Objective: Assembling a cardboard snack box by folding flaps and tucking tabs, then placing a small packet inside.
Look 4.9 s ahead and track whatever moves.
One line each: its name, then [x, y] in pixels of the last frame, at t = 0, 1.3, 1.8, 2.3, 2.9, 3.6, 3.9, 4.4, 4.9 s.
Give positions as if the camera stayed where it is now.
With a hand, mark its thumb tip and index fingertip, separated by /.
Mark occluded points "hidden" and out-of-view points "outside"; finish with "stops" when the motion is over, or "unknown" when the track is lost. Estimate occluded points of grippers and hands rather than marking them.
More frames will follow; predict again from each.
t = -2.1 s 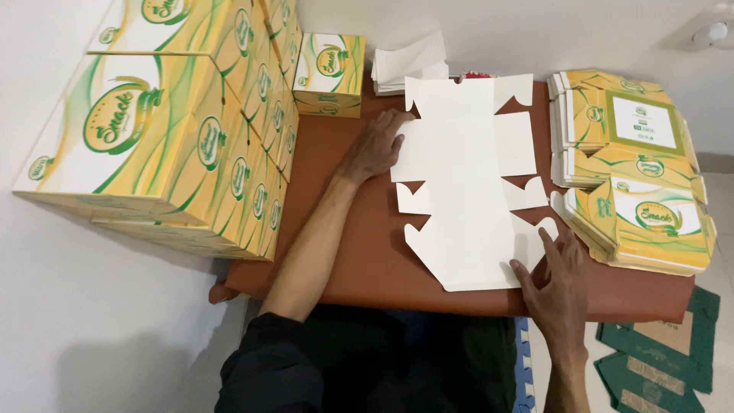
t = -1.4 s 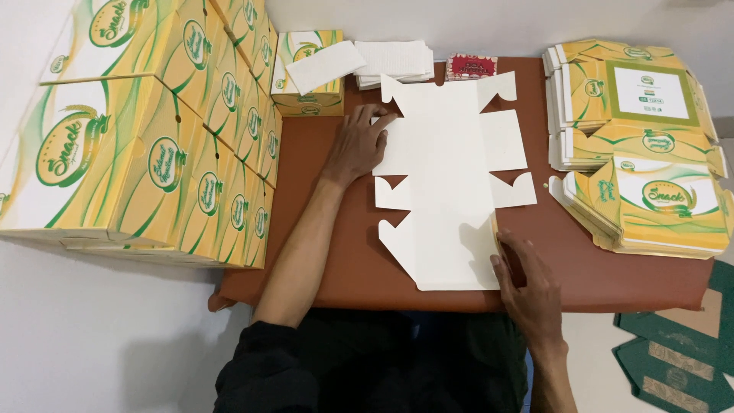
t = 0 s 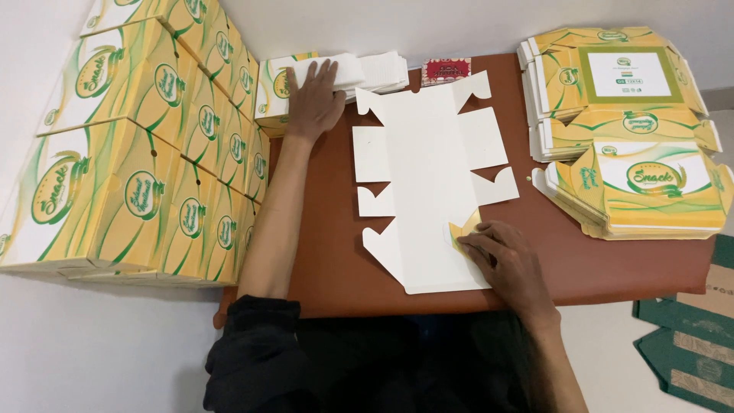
yellow and white cardboard snack box blank: [429, 184] [419, 191] [419, 190] [418, 193] [419, 192] [417, 191] [418, 187] stops
white paper napkin: [330, 72] [353, 72] stops
left hand: [339, 94]/[332, 64] [389, 265]/[370, 229] [425, 273]/[414, 239] [386, 272]/[372, 233] [395, 274]/[391, 251] [422, 289]/[400, 260] [428, 289]/[409, 268] [423, 274]/[404, 272] [424, 276]/[394, 249]
right hand: [468, 251]/[465, 240] [454, 255]/[449, 247] [450, 260]/[449, 249] [448, 263]/[447, 246] [449, 262]/[449, 246] [446, 266]/[447, 244] [449, 259]/[450, 240] [448, 260]/[447, 247] [448, 266]/[446, 229]

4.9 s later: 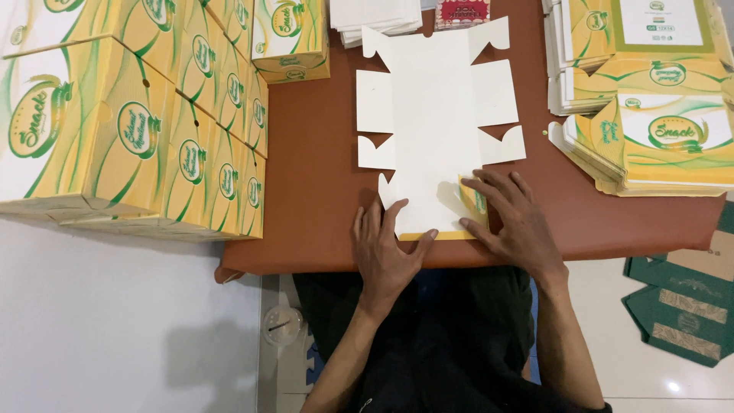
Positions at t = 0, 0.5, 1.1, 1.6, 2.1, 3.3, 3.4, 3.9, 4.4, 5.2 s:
yellow and white cardboard snack box blank: [436, 135] [440, 140] [435, 143] [437, 142] [439, 136] [442, 140] [442, 152] [455, 174] [447, 199] [457, 166]
left hand: [439, 232]/[408, 203] [415, 235]/[398, 205] [416, 236]/[395, 204] [409, 200]/[367, 150] [429, 174]/[405, 142] [437, 180]/[424, 141] [423, 183]/[417, 147] [416, 214]/[405, 188] [361, 277]/[412, 242] [405, 167]/[376, 115]
right hand: [463, 223]/[464, 184] [512, 209]/[496, 189] [472, 172]/[469, 137] [464, 173]/[459, 146] [463, 173]/[460, 142] [462, 182]/[455, 148] [461, 189]/[464, 147] [501, 214]/[503, 190] [503, 296]/[481, 244] [502, 158]/[533, 134]

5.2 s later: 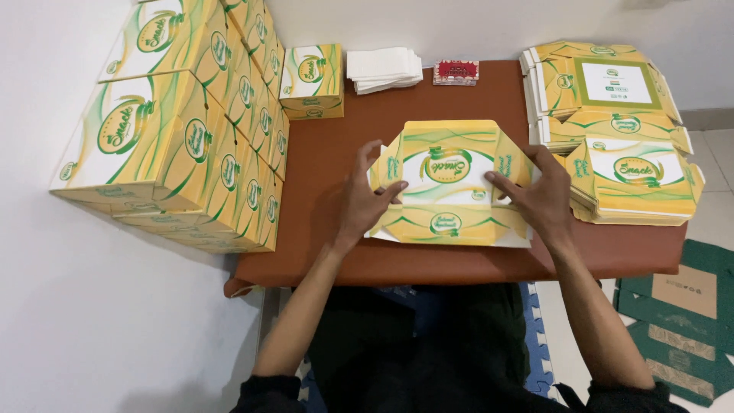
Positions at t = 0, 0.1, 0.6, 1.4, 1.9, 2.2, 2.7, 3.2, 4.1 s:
yellow and white cardboard snack box blank: [448, 184] [441, 182] [434, 179] [426, 180] [430, 186] [431, 166] [433, 152] [429, 167] [429, 166]
left hand: [404, 184]/[379, 142] [401, 178]/[382, 138] [401, 181]/[395, 160] [428, 210]/[419, 176] [404, 197]/[383, 157] [408, 181]/[387, 123] [408, 169]/[398, 140] [424, 187]/[413, 174] [432, 201]/[423, 165]
right hand: [485, 177]/[509, 157] [474, 171]/[503, 140] [442, 187]/[462, 159] [442, 200]/[443, 167] [461, 196]/[471, 149] [453, 181]/[464, 122] [474, 161]/[478, 136] [445, 190]/[435, 175] [434, 191]/[434, 163]

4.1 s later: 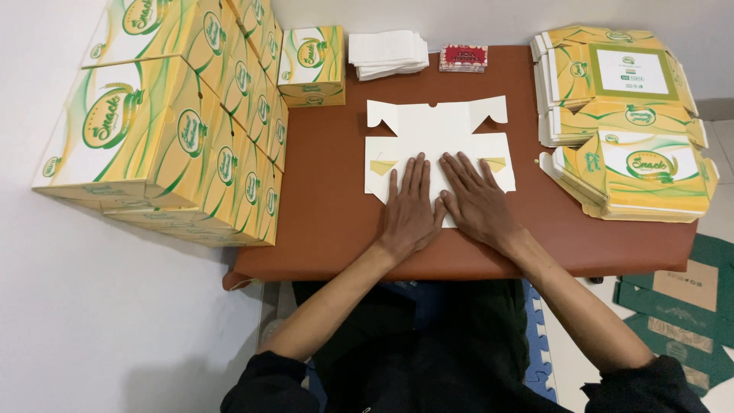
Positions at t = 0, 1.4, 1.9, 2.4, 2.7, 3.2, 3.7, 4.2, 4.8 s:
yellow and white cardboard snack box blank: [437, 164] [434, 185] [438, 180] [433, 172] [428, 170] [424, 173] [426, 168] [428, 164] [431, 173]
left hand: [439, 200]/[429, 162] [437, 187]/[435, 159] [421, 146]/[438, 130] [421, 128]/[436, 101] [405, 227]/[382, 194] [403, 236]/[386, 198] [409, 254]/[379, 219] [434, 255]/[417, 227] [382, 248]/[386, 213]
right hand: [441, 191]/[441, 160] [460, 240]/[462, 219] [458, 245]/[462, 230] [489, 232]/[507, 210] [489, 236]/[511, 211] [440, 248]/[438, 230] [441, 241]/[438, 229] [440, 244]/[438, 227] [497, 238]/[500, 209]

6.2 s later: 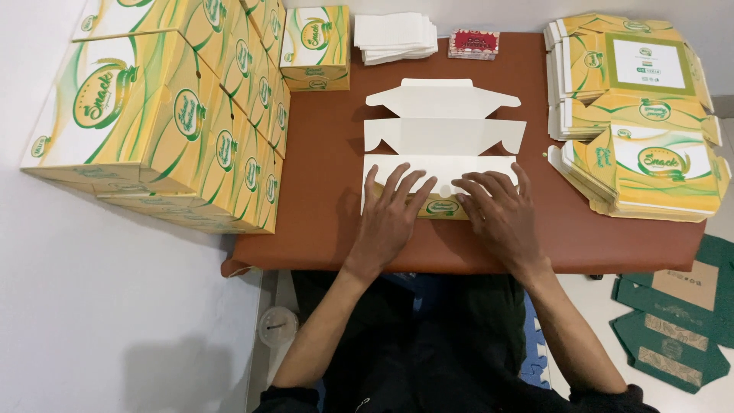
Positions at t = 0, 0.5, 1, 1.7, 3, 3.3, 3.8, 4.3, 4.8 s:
left hand: [418, 200]/[435, 180] [439, 212]/[435, 168] [432, 209]/[433, 169] [431, 210]/[431, 173] [434, 230]/[436, 206] [435, 231]/[437, 206] [434, 232]/[435, 207] [382, 194]/[368, 171] [442, 216]/[417, 175]
right hand: [456, 196]/[456, 183] [443, 198]/[443, 165] [440, 199]/[443, 169] [436, 202]/[442, 170] [501, 154]/[504, 134] [477, 188]/[467, 158] [464, 197]/[454, 175] stops

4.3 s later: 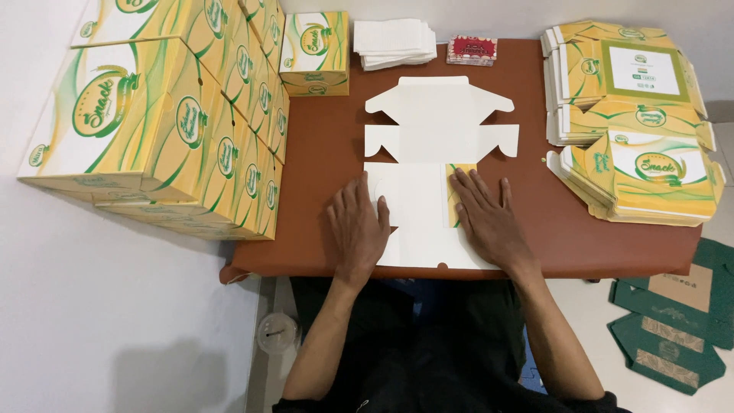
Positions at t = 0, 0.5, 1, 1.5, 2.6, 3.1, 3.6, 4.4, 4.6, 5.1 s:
yellow and white cardboard snack box blank: [437, 173] [437, 171] [436, 170] [437, 170] [472, 174] [520, 158] [514, 156] [482, 150] stops
left hand: [382, 199]/[367, 176] [442, 222]/[417, 180] [461, 226]/[426, 185] [454, 225]/[427, 186] [390, 178]/[378, 139] [389, 265]/[422, 226] [397, 220]/[412, 212] [433, 190]/[436, 180] [437, 194]/[436, 188] [438, 198]/[436, 192]
right hand: [460, 205]/[452, 181] [460, 205]/[451, 181] [459, 205]/[451, 181] [459, 204]/[450, 179] [589, 186]/[590, 163] [592, 227]/[620, 197] [494, 203]/[493, 166] [479, 189]/[465, 178] [561, 221]/[513, 180] [493, 187]/[493, 180]

